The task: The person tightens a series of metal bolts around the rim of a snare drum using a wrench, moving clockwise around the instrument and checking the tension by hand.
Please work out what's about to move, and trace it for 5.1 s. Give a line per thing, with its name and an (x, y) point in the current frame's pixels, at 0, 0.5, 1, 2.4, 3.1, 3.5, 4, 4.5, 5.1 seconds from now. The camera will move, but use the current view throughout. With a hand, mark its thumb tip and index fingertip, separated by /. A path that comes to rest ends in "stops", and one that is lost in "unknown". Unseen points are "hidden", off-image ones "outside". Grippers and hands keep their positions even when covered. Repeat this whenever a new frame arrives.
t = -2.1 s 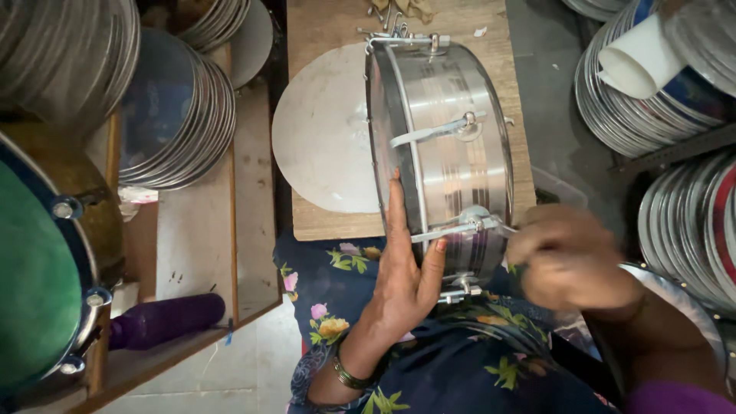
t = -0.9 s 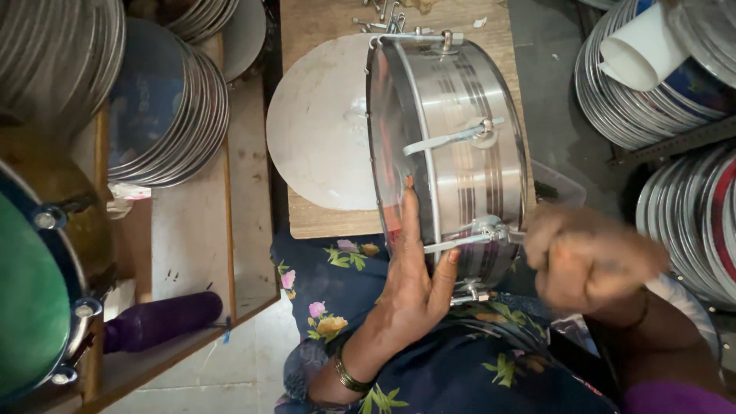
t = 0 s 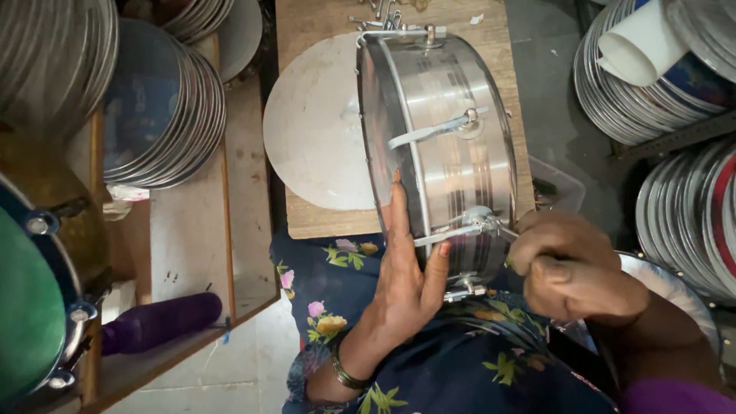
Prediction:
silver snare drum: (437, 161) (435, 164) (431, 160) (443, 162) (442, 160) (441, 161) (439, 162) (434, 158) (423, 187)
steel wrench: (531, 247) (543, 191) (526, 243) (523, 184) (537, 246) (539, 186) (536, 252) (556, 212) (548, 266)
left hand: (442, 244)/(390, 187) (440, 244)/(388, 188) (437, 244)/(382, 189) (453, 252)/(407, 195) (449, 249)/(399, 194) (448, 247)/(401, 193) (447, 241)/(398, 188) (441, 239)/(387, 186) (409, 249)/(376, 197)
right hand: (523, 258)/(523, 254) (556, 161)/(561, 135) (525, 267)/(533, 261) (511, 159)/(502, 137) (532, 268)/(551, 250) (529, 158)/(534, 139) (560, 285)/(565, 289) (563, 191)/(596, 174) (558, 257)/(591, 247)

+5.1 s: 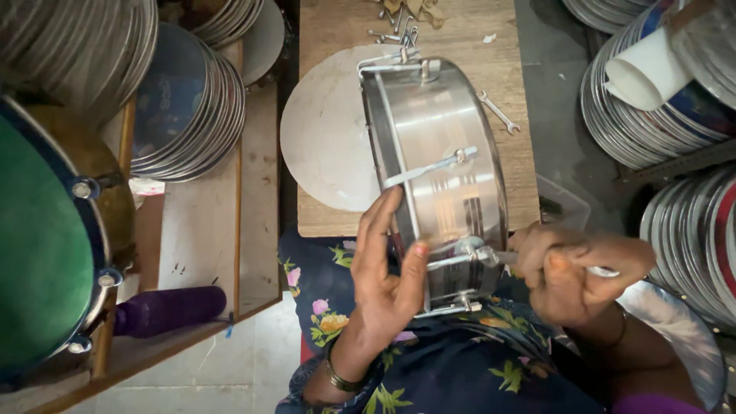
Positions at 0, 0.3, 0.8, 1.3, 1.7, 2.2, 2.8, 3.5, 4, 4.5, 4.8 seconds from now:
silver snare drum: (435, 184) (436, 185) (438, 188) (446, 187) (446, 187) (443, 188) (442, 193) stops
steel wrench: (549, 265) (545, 266) (608, 261) (527, 150) (538, 183) (524, 237) (525, 235) (512, 162) (520, 237) (584, 198) (537, 210)
left hand: (418, 242)/(390, 191) (408, 232)/(388, 190) (436, 250)/(384, 190) (449, 270)/(399, 209) (447, 271)/(397, 210) (444, 265)/(402, 211) (428, 255)/(375, 195) (435, 266)/(390, 206) (438, 266)/(394, 207) (438, 269)/(395, 211) (437, 271)/(394, 214)
right hand: (557, 257)/(589, 247) (551, 260)/(578, 252) (621, 263)/(645, 248) (531, 104)/(528, 87) (542, 156)/(559, 131) (522, 277)/(548, 278) (529, 271)/(526, 264) (518, 115)/(498, 97) (550, 249)/(553, 227) (606, 197)/(597, 159) (534, 191)/(531, 165)

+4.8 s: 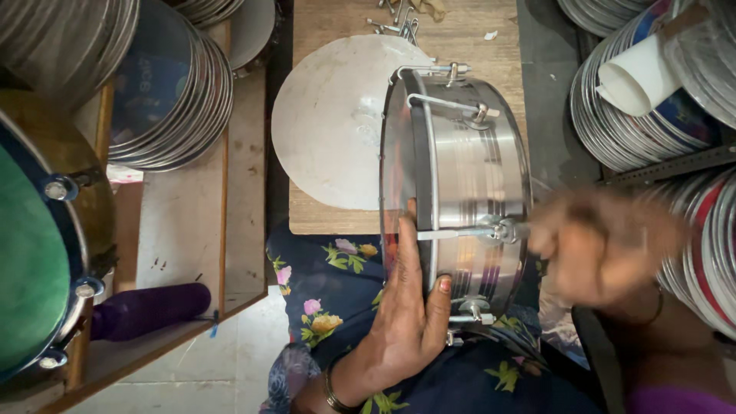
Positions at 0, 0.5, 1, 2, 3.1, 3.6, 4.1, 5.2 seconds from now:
steel wrench: (558, 228) (592, 262) (543, 172) (576, 275) (514, 178) (550, 255) (602, 218) (549, 209)
right hand: (554, 206)/(555, 180) (666, 323)/(593, 293) (551, 140)/(555, 79) (560, 297)/(555, 284) (516, 154)/(499, 115) (571, 248)/(603, 223) (591, 214)/(619, 170) (542, 188)/(567, 140)

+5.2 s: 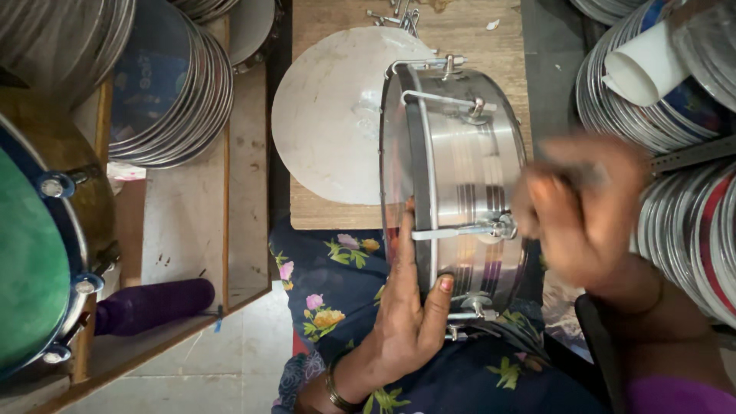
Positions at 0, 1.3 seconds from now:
steel wrench: (546, 199) (547, 252)
right hand: (539, 178)/(563, 130) (536, 243)/(528, 256)

